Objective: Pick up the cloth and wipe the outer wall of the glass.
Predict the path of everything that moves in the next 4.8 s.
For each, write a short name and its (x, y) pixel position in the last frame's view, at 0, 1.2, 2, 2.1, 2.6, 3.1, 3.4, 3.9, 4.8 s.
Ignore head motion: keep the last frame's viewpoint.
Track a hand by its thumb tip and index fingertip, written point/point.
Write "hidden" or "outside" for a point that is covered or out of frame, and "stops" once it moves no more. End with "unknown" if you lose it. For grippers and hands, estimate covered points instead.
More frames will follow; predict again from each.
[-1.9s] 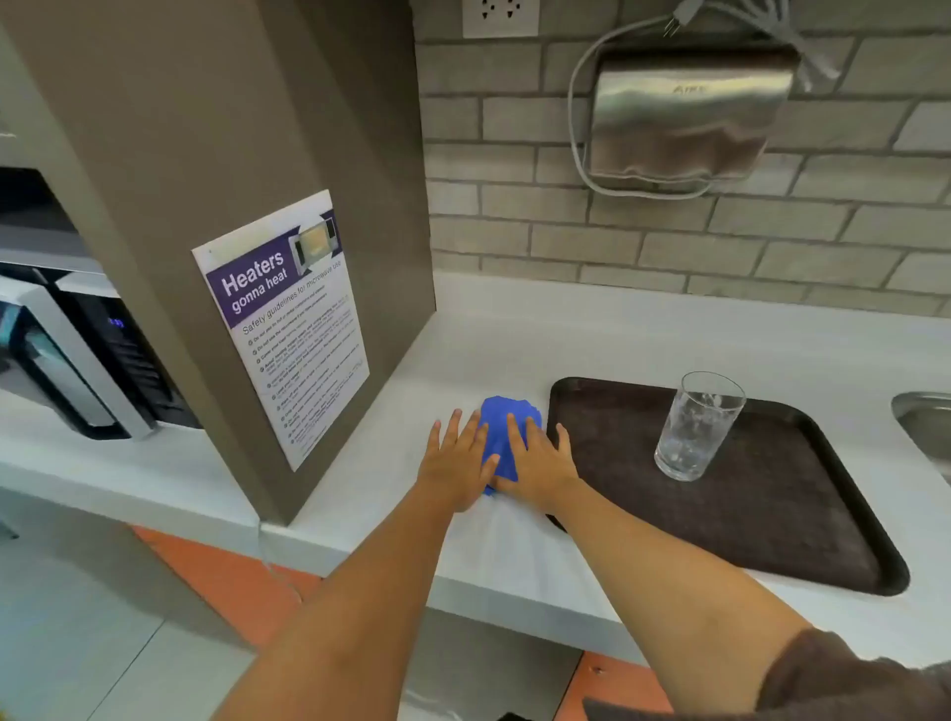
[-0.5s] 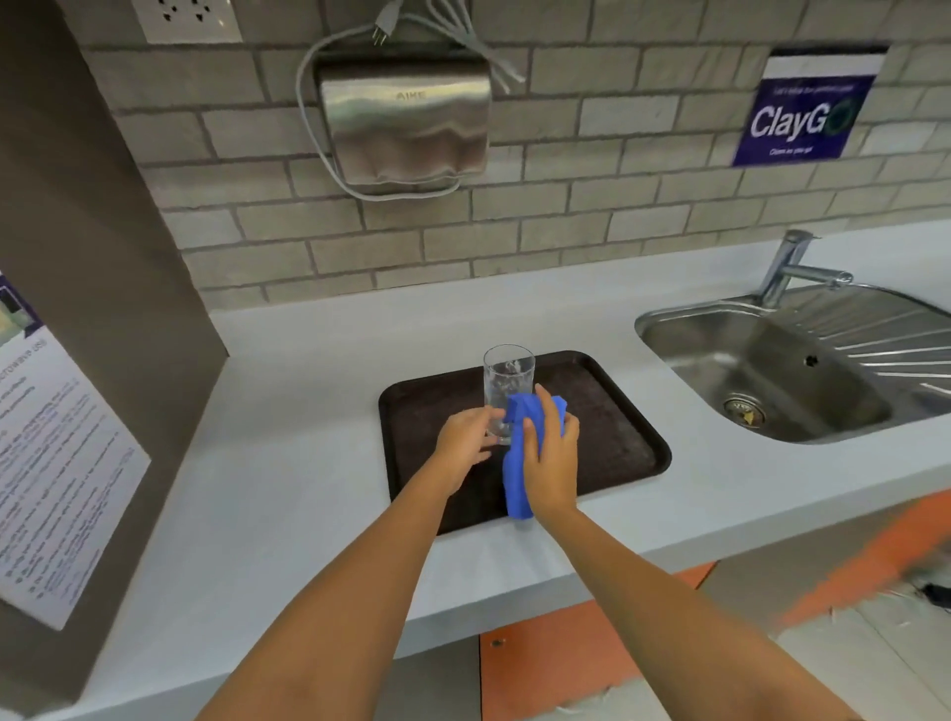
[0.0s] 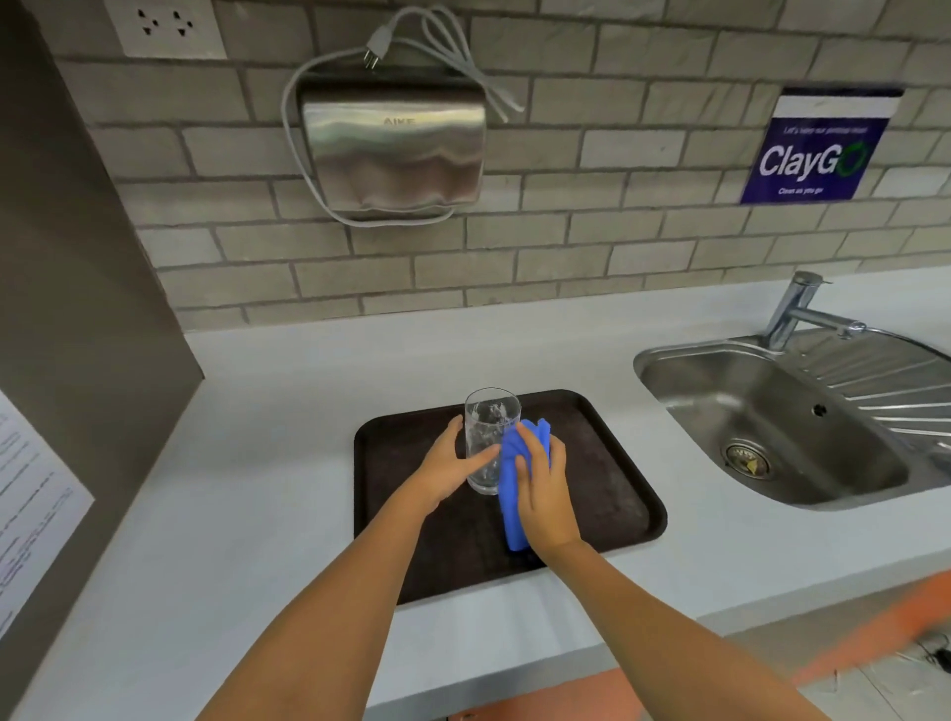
blue cloth: (520, 476) (522, 415) (502, 409) (498, 406) (479, 407) (502, 400) (526, 388) (545, 375) (537, 403)
clear drinking glass: (490, 439) (490, 403) (476, 389) (471, 389) (457, 383) (476, 386) (496, 391) (517, 378) (507, 379)
left hand: (499, 447)/(481, 423) (491, 380)/(498, 387) (472, 349)/(501, 373) (463, 346)/(497, 372) (453, 346)/(480, 361) (475, 334)/(483, 361) (500, 336)/(501, 358) (510, 324)/(521, 354) (505, 324)/(512, 343)
right hand: (512, 454)/(508, 427) (521, 377)/(516, 352) (490, 379)/(496, 344) (491, 372)/(493, 342) (466, 374)/(457, 348) (492, 366)/(490, 337) (523, 345)/(516, 325) (537, 335)/(528, 314) (532, 359)/(516, 348)

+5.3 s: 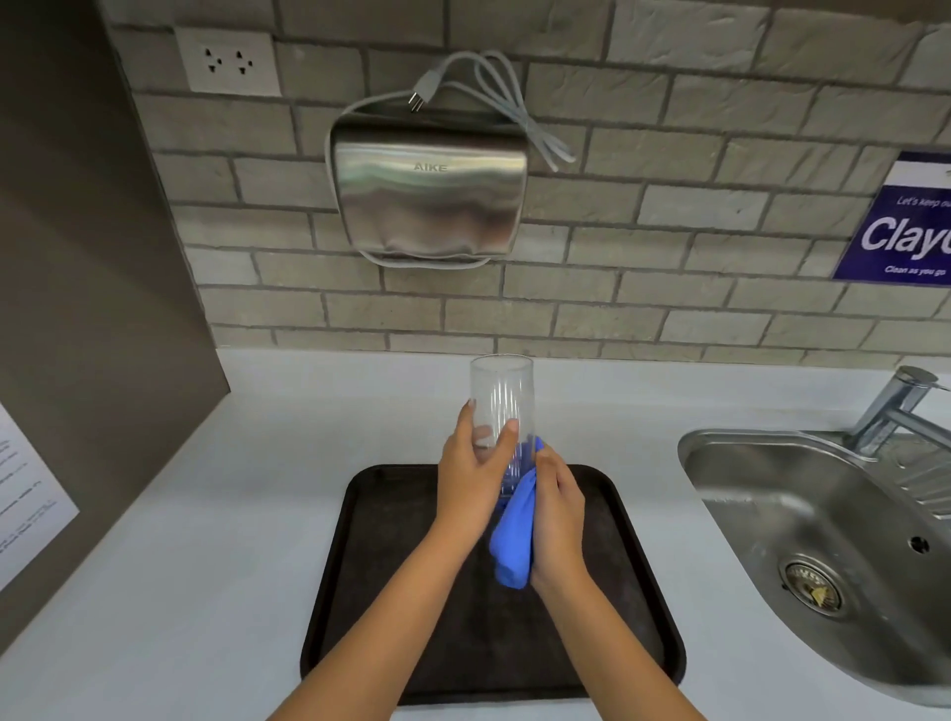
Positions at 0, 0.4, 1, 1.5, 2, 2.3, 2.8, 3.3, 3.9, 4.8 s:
blue cloth: (516, 523) (506, 492) (509, 469) (508, 481) (510, 486) (516, 495) (509, 491) (504, 493) (500, 487) (502, 499)
clear drinking glass: (502, 424) (486, 449) (475, 450) (473, 446) (488, 459) (487, 474) (481, 458) (489, 463) (481, 463) (491, 457)
left hand: (513, 422)/(477, 397) (485, 435)/(502, 436) (472, 431)/(496, 434) (460, 421)/(501, 428) (496, 430)/(488, 417) (471, 429)/(500, 433) (455, 415)/(501, 431) (495, 422)/(505, 430) (470, 409)/(510, 429) (501, 431)/(503, 430)
right hand: (538, 458)/(523, 442) (513, 433)/(513, 403) (513, 408)/(509, 381) (503, 420)/(501, 395) (498, 453)/(510, 411) (517, 441)/(518, 407) (506, 436)/(515, 398) (495, 454)/(510, 411) (495, 436)/(507, 395) (494, 460)/(503, 418)

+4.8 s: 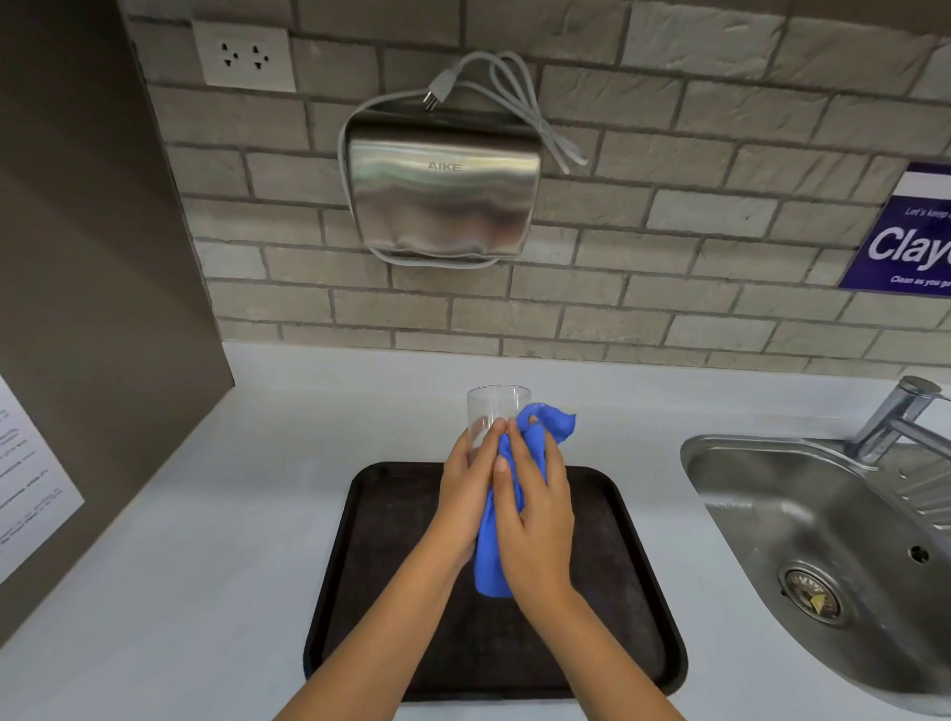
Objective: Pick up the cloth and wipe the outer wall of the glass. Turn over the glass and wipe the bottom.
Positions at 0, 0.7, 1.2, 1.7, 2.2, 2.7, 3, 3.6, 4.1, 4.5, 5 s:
blue cloth: (510, 498) (508, 480) (531, 517) (500, 486) (506, 461) (522, 438) (516, 456) (521, 499) (531, 501) (530, 502) (531, 521)
clear drinking glass: (498, 456) (487, 454) (501, 432) (491, 447) (483, 449) (501, 459) (491, 450) (498, 427) (509, 429) (506, 434) (508, 424)
left hand: (509, 431)/(510, 430) (485, 416)/(515, 421) (477, 394)/(489, 381) (490, 420)/(504, 423) (490, 416)/(510, 418) (499, 422)/(505, 415) (490, 411)/(521, 414) (479, 394)/(515, 405) (513, 398)/(500, 390) (497, 399)/(508, 400) (479, 381)/(509, 383)
right hand: (502, 459)/(512, 418) (505, 425)/(513, 383) (537, 448)/(515, 431) (494, 447)/(507, 405) (494, 413)/(501, 373) (524, 382)/(515, 351) (503, 422)/(509, 378) (510, 451)/(535, 398) (506, 470)/(532, 414) (522, 459)/(540, 409) (531, 457)/(533, 427)

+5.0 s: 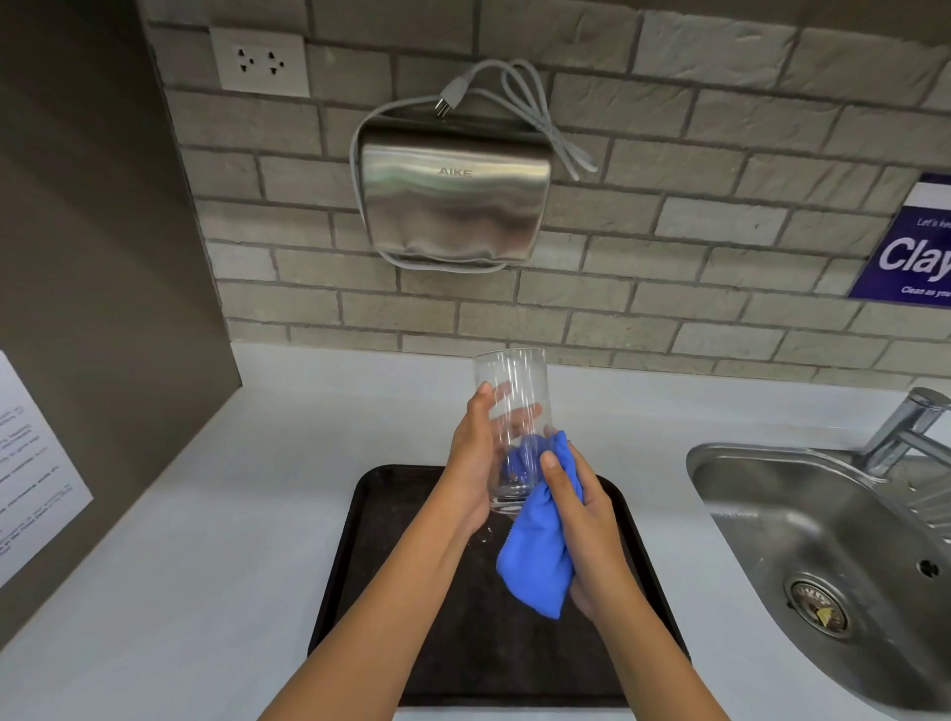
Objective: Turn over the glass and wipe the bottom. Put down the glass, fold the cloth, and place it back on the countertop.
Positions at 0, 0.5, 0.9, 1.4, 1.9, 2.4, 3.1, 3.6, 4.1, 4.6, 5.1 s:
blue cloth: (538, 528) (510, 531) (512, 546) (524, 576) (517, 594) (516, 612) (525, 526) (527, 502) (533, 503) (541, 548) (544, 568)
clear drinking glass: (516, 430) (498, 436) (493, 453) (500, 478) (504, 486) (505, 497) (505, 518) (507, 519) (508, 504) (513, 474) (515, 497)
left hand: (487, 386)/(516, 389) (518, 409)/(494, 411) (504, 432)/(488, 424) (519, 471)/(491, 446) (525, 494)/(488, 461) (525, 516)/(491, 470) (522, 496)/(500, 478) (518, 488)/(500, 469) (526, 462)/(518, 458) (515, 444)/(514, 442) (525, 513)/(507, 468)
right hand: (539, 463)/(541, 433) (513, 477)/(532, 432) (525, 471)/(518, 453) (540, 531)/(508, 546) (523, 537)/(501, 555) (510, 545)/(506, 555) (524, 484)/(525, 450) (520, 462)/(513, 436) (539, 450)/(534, 422) (496, 495)/(533, 472) (564, 509)/(556, 502)

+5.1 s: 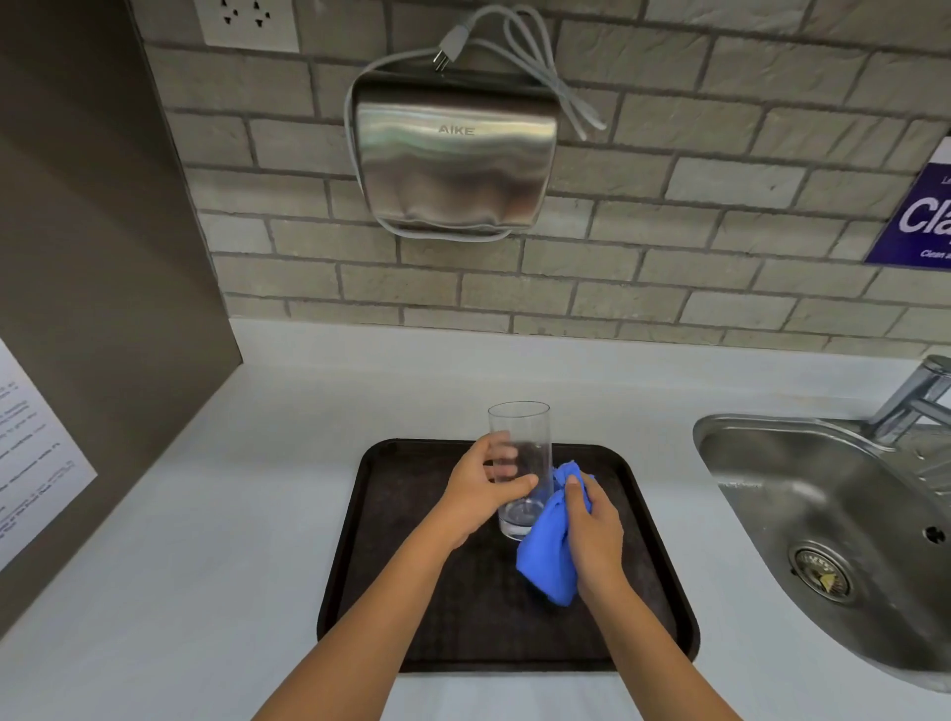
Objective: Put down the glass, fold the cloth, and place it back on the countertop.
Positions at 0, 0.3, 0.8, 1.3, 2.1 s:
blue cloth: (551, 538) (569, 568) (480, 597) (307, 532) (293, 527)
left hand: (532, 484)/(513, 440) (532, 507)/(511, 456) (480, 479)/(483, 460) (304, 481)/(305, 469) (271, 489)/(269, 460)
right hand: (572, 480)/(563, 473) (581, 505)/(574, 497) (473, 525)/(476, 505) (321, 494)/(315, 452) (294, 494)/(312, 470)

